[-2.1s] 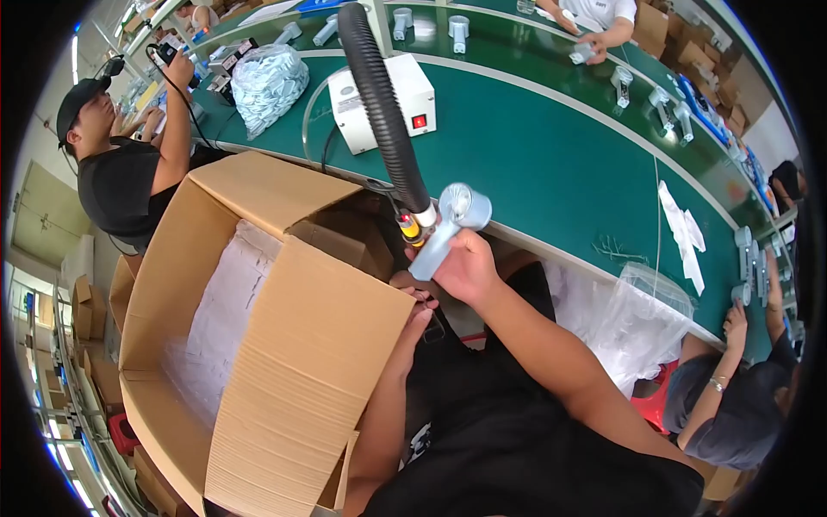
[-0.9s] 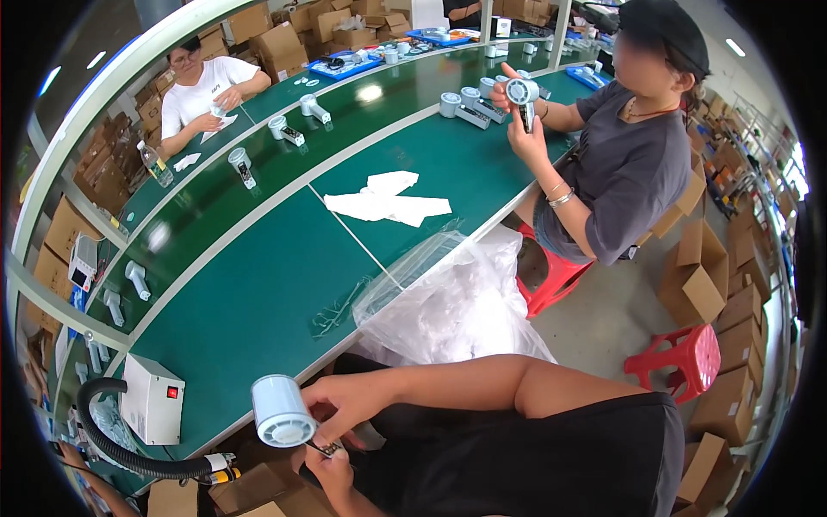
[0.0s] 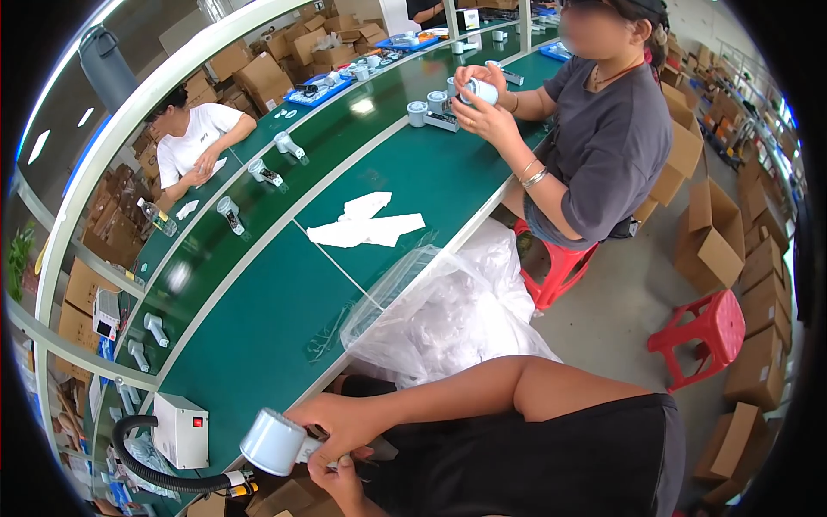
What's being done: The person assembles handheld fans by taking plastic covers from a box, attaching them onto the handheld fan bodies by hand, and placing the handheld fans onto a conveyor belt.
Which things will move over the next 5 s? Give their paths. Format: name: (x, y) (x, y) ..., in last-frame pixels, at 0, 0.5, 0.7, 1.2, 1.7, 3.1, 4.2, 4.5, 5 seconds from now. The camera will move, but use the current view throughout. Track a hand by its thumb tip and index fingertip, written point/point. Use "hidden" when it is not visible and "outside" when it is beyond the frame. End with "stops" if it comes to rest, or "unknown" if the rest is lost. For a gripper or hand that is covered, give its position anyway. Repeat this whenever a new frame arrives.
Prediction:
light blue handheld fan: (284, 445) (302, 475) (320, 470) (377, 469) (401, 465) (395, 476) stops
left hand: (345, 457)/(333, 442) (320, 459)/(302, 445) (360, 498)/(275, 451) (374, 473)/(357, 455) (368, 457)/(388, 441) (364, 468)/(385, 453) (373, 472)/(391, 467) (364, 474)/(382, 470) (355, 489)/(375, 481)
right hand: (321, 472)/(293, 444) (353, 480)/(306, 444) (356, 475)/(327, 452) (406, 462)/(391, 452) (407, 464)/(421, 442) (412, 462)/(387, 455) (405, 479)/(405, 461) (401, 478)/(406, 460) (326, 269)/(329, 244)

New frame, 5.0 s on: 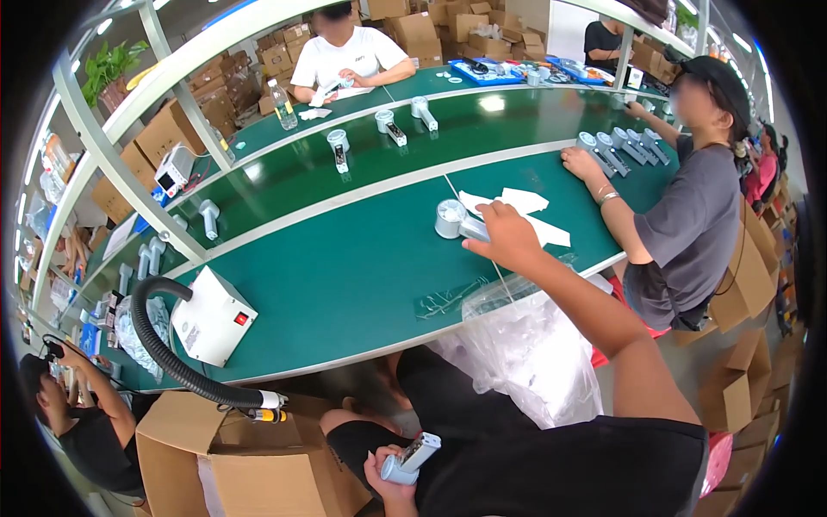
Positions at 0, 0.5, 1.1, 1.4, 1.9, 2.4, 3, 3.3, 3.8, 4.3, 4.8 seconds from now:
light blue handheld fan: (408, 461) (409, 459) (412, 456) (414, 458) (419, 461) (420, 462) (415, 465) (392, 461) (393, 455) (392, 452) (383, 444)
light blue handheld fan: (460, 224) (433, 256) (438, 302) (452, 281) (426, 279) (476, 296) (445, 286) (435, 224) (429, 220) (386, 222) (280, 178)
clear plastic cover: (415, 448) (416, 448) (422, 445) (424, 448) (431, 449) (432, 451) (427, 454) hidden hidden hidden (399, 443)
left hand: (366, 455)/(393, 456) (364, 452)/(391, 454) (366, 452)/(395, 452) (368, 455)/(396, 455) (373, 456)/(402, 455) (376, 454)/(402, 458) (369, 457)/(397, 458) (354, 461)/(378, 460) (353, 454)/(378, 452) (354, 452)/(380, 448) (346, 446)/(370, 437)
right hand: (472, 237)/(485, 217) (439, 283)/(424, 262) (433, 296)/(415, 283) (435, 300)/(420, 266) (443, 264)/(409, 292) (498, 332)/(506, 340) (471, 272)/(447, 313) (443, 208)/(427, 234) (428, 207)/(418, 231) (387, 233)/(390, 230) (280, 194)/(293, 185)

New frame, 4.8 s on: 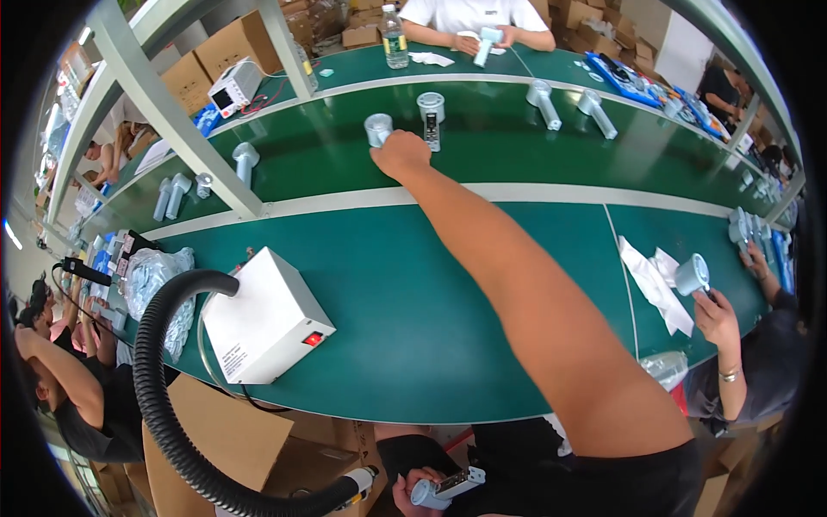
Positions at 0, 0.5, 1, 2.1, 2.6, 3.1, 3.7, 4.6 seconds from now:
light blue handheld fan: (445, 489) (468, 490) outside (503, 166) (469, 126) stops
light blue handheld fan: (381, 133) (354, 150) stops
light blue handheld fan: (543, 103) (543, 103) (543, 103) (543, 103) (511, 94) (563, 119) outside (473, 471)
clear plastic cover: (455, 482) (468, 476) outside hidden hidden hidden hidden hidden
left hand: (394, 473)/(426, 472) (414, 463)/(446, 473) (431, 507)/(464, 510) (436, 477)/(460, 458) (407, 471)/(432, 456) (423, 477)/(441, 462) outside outside
right hand: (375, 153)/(393, 145) (549, 465)/(518, 445) outside (520, 207)/(531, 193) (502, 107)/(524, 107) (545, 149)/(544, 142) outside/(447, 514) (484, 494)/(476, 471)

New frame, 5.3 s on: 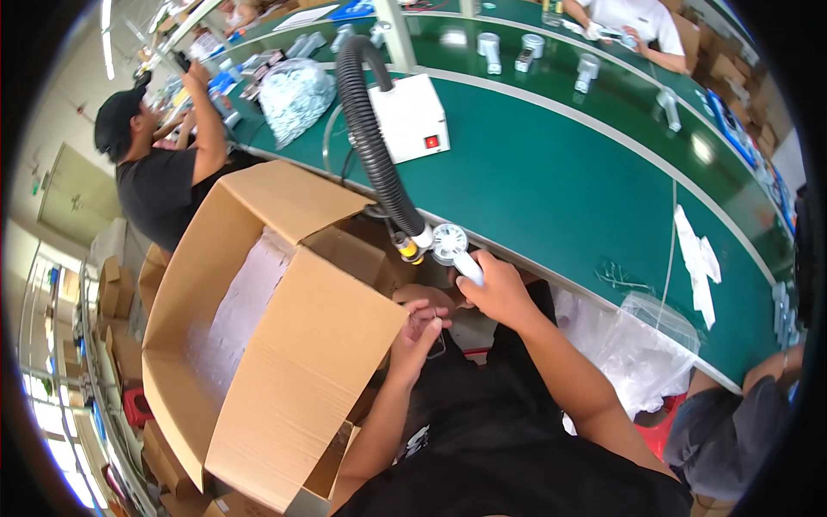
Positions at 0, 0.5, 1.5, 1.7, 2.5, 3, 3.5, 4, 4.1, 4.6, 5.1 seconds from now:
light blue handheld fan: (455, 251) (549, 307) (599, 277) (529, 321) (498, 388) (474, 362) (448, 367) (450, 368) (455, 371) (661, 258) (660, 234)
clear plastic cover: (432, 333) (446, 282) (531, 315) hidden hidden hidden hidden hidden hidden hidden (628, 246)
left hand: (439, 320)/(429, 299) (438, 259)/(434, 234) (501, 339)/(511, 311) (505, 356)/(502, 316) (488, 369)/(497, 343) (470, 329)/(489, 352) (453, 342)/(468, 360) (443, 337)/(461, 354) (443, 337)/(464, 356) (467, 327)/(500, 333) (530, 353)/(537, 318)
right hand: (463, 279)/(471, 266) (532, 332)/(534, 313) (562, 295)/(559, 259) (505, 348)/(509, 299) (495, 403)/(504, 375) (485, 382)/(501, 368) (464, 382)/(486, 372) (464, 382)/(478, 372) (465, 382)/(480, 377) (643, 286)/(625, 269) (650, 242)/(630, 232)

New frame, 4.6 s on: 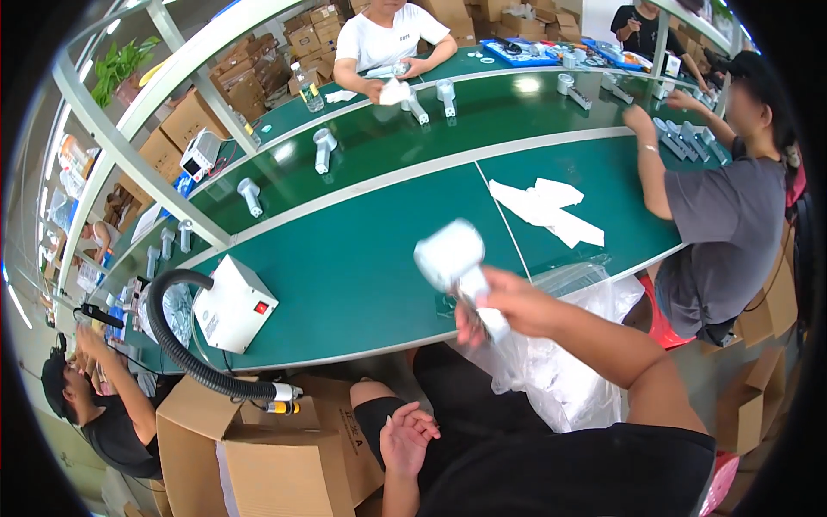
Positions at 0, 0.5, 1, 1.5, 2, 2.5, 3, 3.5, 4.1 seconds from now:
light blue handheld fan: (461, 274) (459, 243) (418, 301) (372, 322) (384, 145) (330, 163) stops
light blue handheld fan: (413, 106) (413, 106) (413, 106) (413, 106) (413, 106) (393, 108) (395, 113) (400, 396) (362, 401)
left hand: (386, 420)/(416, 406) (446, 407)/(429, 379) (449, 364)/(420, 334) (382, 372)/(411, 350) (420, 419)/(424, 408) (392, 430)/(397, 423) (377, 504)/(370, 480) outside outside
right hand: (476, 300)/(457, 296) (466, 253)/(446, 258) (429, 331)/(417, 305) (408, 343)/(391, 324) (406, 164)/(412, 153) (396, 120)/(415, 115) (379, 84)/(372, 87) (419, 408)/(408, 401) (365, 411)/(372, 412)

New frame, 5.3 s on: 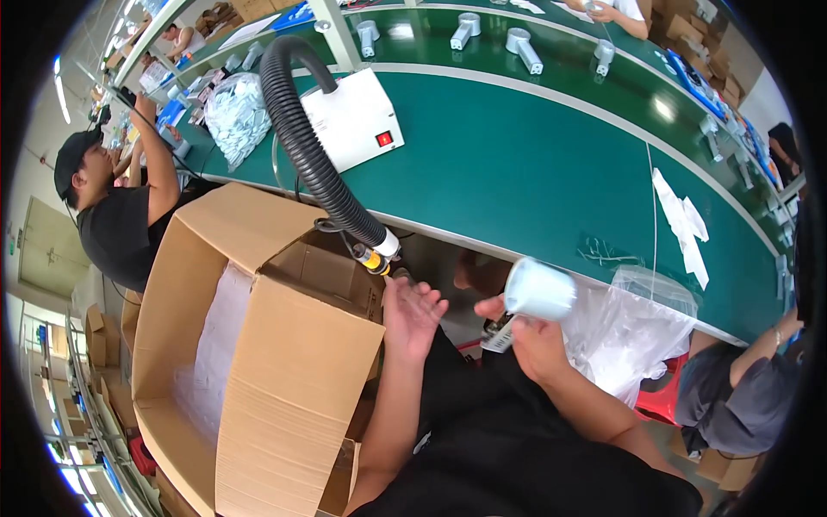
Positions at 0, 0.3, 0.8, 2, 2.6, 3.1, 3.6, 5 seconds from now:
light blue handheld fan: (531, 300) (524, 268) (525, 266) (463, 367) (467, 367) (584, 82) (543, 56) (524, 52)
light blue handheld fan: (603, 57) (603, 57) (603, 57) (603, 57) (603, 57) (603, 57) (603, 57) (672, 160)
clear plastic cover: (416, 300) (446, 313) (469, 296) hidden hidden hidden hidden hidden
left hand: (391, 278)/(410, 271) (415, 292)/(433, 281) (435, 298)/(471, 284) (463, 336)/(474, 349) (438, 329)/(469, 330) (399, 332)/(420, 326) (401, 328)/(417, 318) (182, 383)/(179, 380)
right hand: (512, 321)/(499, 304) (508, 293)/(487, 256) (515, 304)/(484, 257) (469, 374)/(488, 361) (481, 374)/(491, 359) (589, 94)/(596, 90) (547, 72)/(552, 61) (699, 134)/(669, 115)

